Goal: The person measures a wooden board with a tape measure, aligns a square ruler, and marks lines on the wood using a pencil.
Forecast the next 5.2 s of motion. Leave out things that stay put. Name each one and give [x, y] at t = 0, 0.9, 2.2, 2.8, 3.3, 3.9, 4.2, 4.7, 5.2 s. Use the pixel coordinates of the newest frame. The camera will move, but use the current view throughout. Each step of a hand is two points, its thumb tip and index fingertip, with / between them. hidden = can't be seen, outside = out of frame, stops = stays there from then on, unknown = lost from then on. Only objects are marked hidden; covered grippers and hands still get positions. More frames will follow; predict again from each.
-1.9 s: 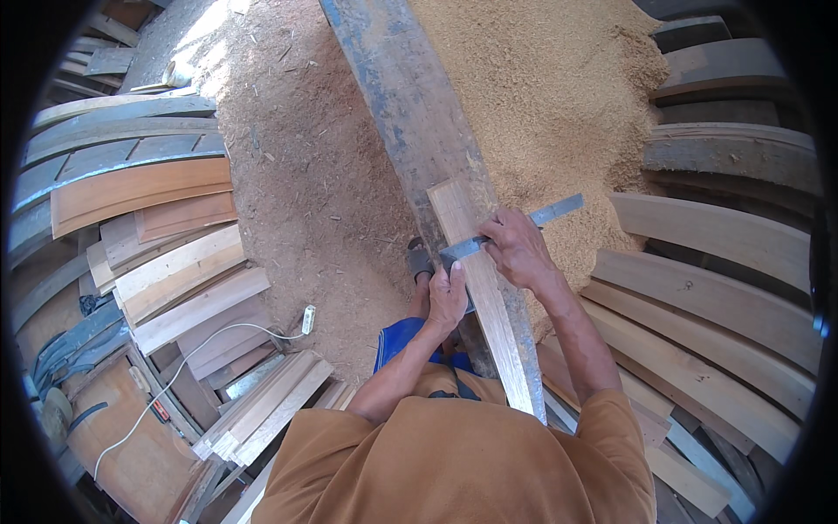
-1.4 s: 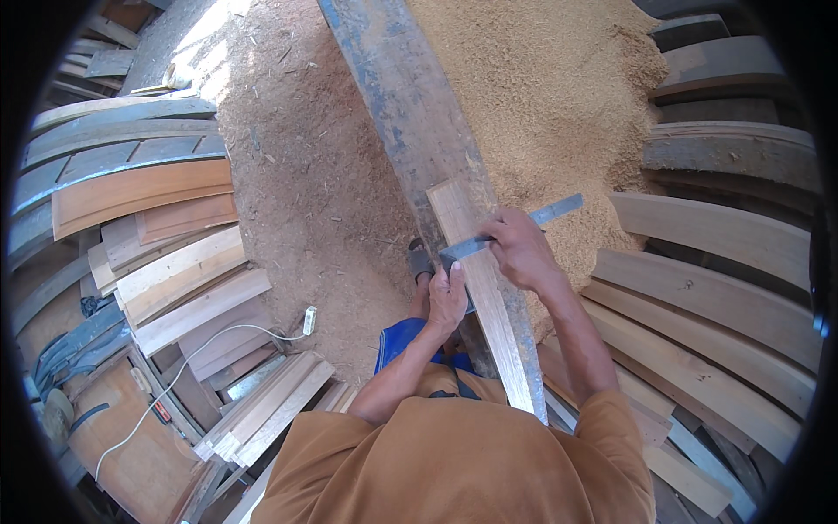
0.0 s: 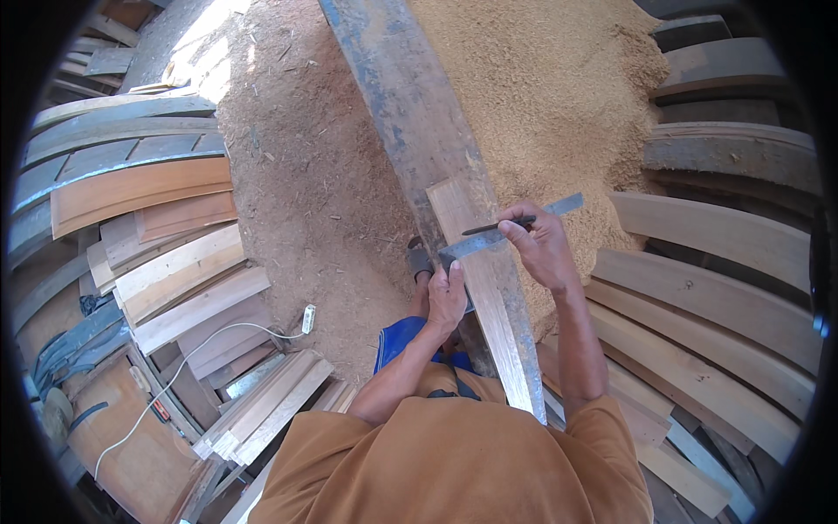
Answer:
metal try square: [498, 234] [496, 234] [498, 234] [501, 231] [502, 226] [493, 230] [482, 213] [426, 117] [445, 116]
black pencil: [498, 225] [484, 230] [499, 222] [483, 232] [480, 232] [516, 212] [560, 229] [540, 331] [571, 380]
left hand: [455, 263]/[461, 257] [455, 263]/[460, 257] [455, 263]/[462, 259] [455, 262]/[460, 258] [450, 262]/[457, 255] [447, 260]/[455, 258] [429, 241]/[441, 242] [390, 147]/[391, 168] [503, 305]/[505, 277]
right hand: [502, 224]/[502, 222] [484, 232]/[486, 231] [502, 222]/[504, 219] [481, 235]/[482, 233] [482, 232]/[483, 229] [514, 212]/[519, 207] [548, 232]/[547, 232] [531, 332]/[537, 331] [567, 376]/[562, 374]

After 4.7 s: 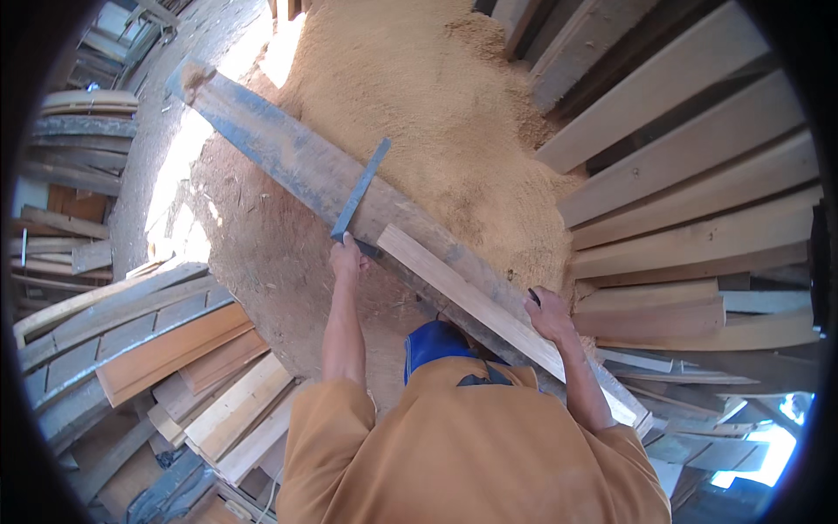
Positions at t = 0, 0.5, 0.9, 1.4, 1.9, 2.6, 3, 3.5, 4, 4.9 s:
black pencil: [534, 297] [593, 320] [643, 397] [612, 420] [585, 438] hidden hidden [547, 354] hidden hidden
yellow tape measure: hidden [630, 431] [630, 431] [620, 423] [609, 427] [533, 373] [508, 362] [486, 305] [480, 290] [478, 290]
left hand: [344, 231]/[355, 245] [485, 294]/[472, 273] [526, 363]/[534, 337] [516, 357]/[530, 330] [521, 360]/[535, 327] [523, 359]/[520, 358] [495, 357]/[487, 351] [386, 235]/[389, 223] [388, 212]/[388, 206] [390, 220]/[392, 214]
right hand: [526, 302]/[533, 299] [585, 318]/[581, 321] [641, 392]/[636, 395] [612, 423]/[623, 428] [605, 422]/[604, 422] [527, 383]/[535, 369] [499, 367]/[512, 353] [564, 360]/[580, 351] [551, 355]/[565, 352] [548, 353]/[562, 352]

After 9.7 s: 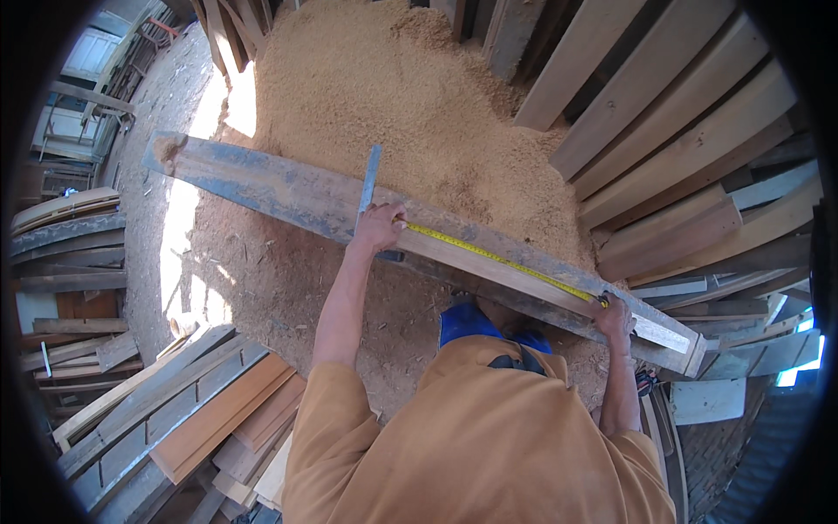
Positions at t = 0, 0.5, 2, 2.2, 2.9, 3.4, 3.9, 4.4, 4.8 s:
yellow tape measure: [505, 261] [508, 262] [508, 262] [509, 262] [509, 262] [502, 260] [503, 262] [516, 264] [571, 291]
left hand: [401, 225]/[399, 219] [400, 226]/[398, 218] [400, 226]/[398, 220] [400, 225]/[398, 219] [396, 226]/[397, 218] [513, 271]/[522, 265] [554, 274]/[559, 271] [553, 271]/[541, 274] [501, 262]/[506, 256]
right hand: [593, 303]/[606, 296] [611, 307]/[623, 302] [612, 307]/[621, 301] [610, 307]/[622, 300] [611, 305]/[622, 299] [613, 305]/[621, 296] [611, 305]/[619, 301] [603, 303]/[605, 301] [648, 325]/[646, 322]

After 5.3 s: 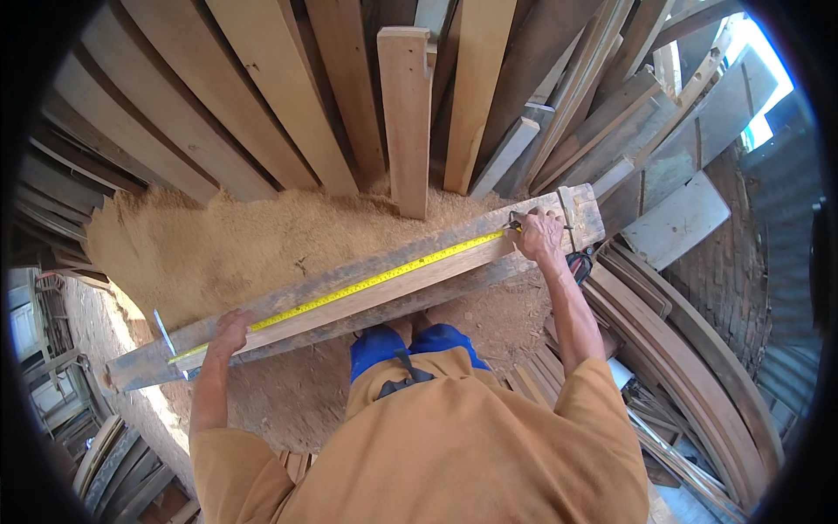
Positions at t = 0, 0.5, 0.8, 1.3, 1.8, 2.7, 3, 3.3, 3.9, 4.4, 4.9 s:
black pencil: [497, 242] [540, 233] [563, 228] [524, 230] [500, 242] [504, 245] [483, 237] [509, 227] [426, 250] [440, 239] [430, 244]
yellow tape measure: [360, 286] [372, 284] [376, 286] [376, 288] [368, 289] [364, 291] [338, 302] [323, 303] [296, 307] [287, 307] [290, 302]
left hand: [243, 329]/[248, 319] [242, 333]/[248, 317] [238, 333]/[243, 323] [240, 332]/[246, 320] [243, 333]/[247, 323] [237, 335]/[243, 321] [233, 335]/[233, 329] [264, 317]/[268, 310] [271, 315]/[276, 300] [266, 321]/[262, 311] [269, 312]/[268, 307]
right hand: [510, 233]/[518, 221] [514, 235]/[521, 222] [518, 238]/[526, 225] [516, 248]/[516, 233] [497, 244]/[496, 233] [492, 249]/[495, 235] [486, 239]/[485, 230] [506, 239]/[502, 226] [404, 270]/[405, 260] [418, 259]/[421, 253] [406, 269]/[406, 259]

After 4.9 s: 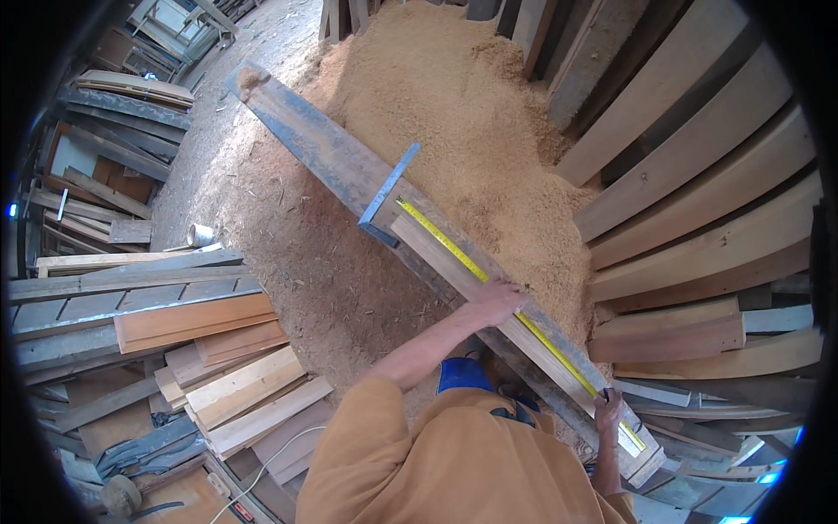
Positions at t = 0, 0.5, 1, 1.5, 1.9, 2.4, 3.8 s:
black pencil: [605, 396] [610, 396] [613, 397] [612, 397] [611, 397] [611, 393] [633, 440]
yellow tape measure: [521, 317] [536, 328] [538, 330] [538, 331] [537, 331] [538, 328] [571, 379]
left hand: [514, 309]/[516, 305] [532, 325]/[536, 321] [534, 325]/[541, 318] [532, 327]/[541, 320] [530, 326]/[540, 319] [530, 324]/[535, 321] [475, 292]/[480, 288]
right hand: [596, 400]/[601, 395] [602, 401]/[606, 397] [606, 400]/[608, 397] [606, 399]/[609, 398] [604, 399]/[608, 398] [605, 398]/[607, 396] [631, 441]/[633, 439]

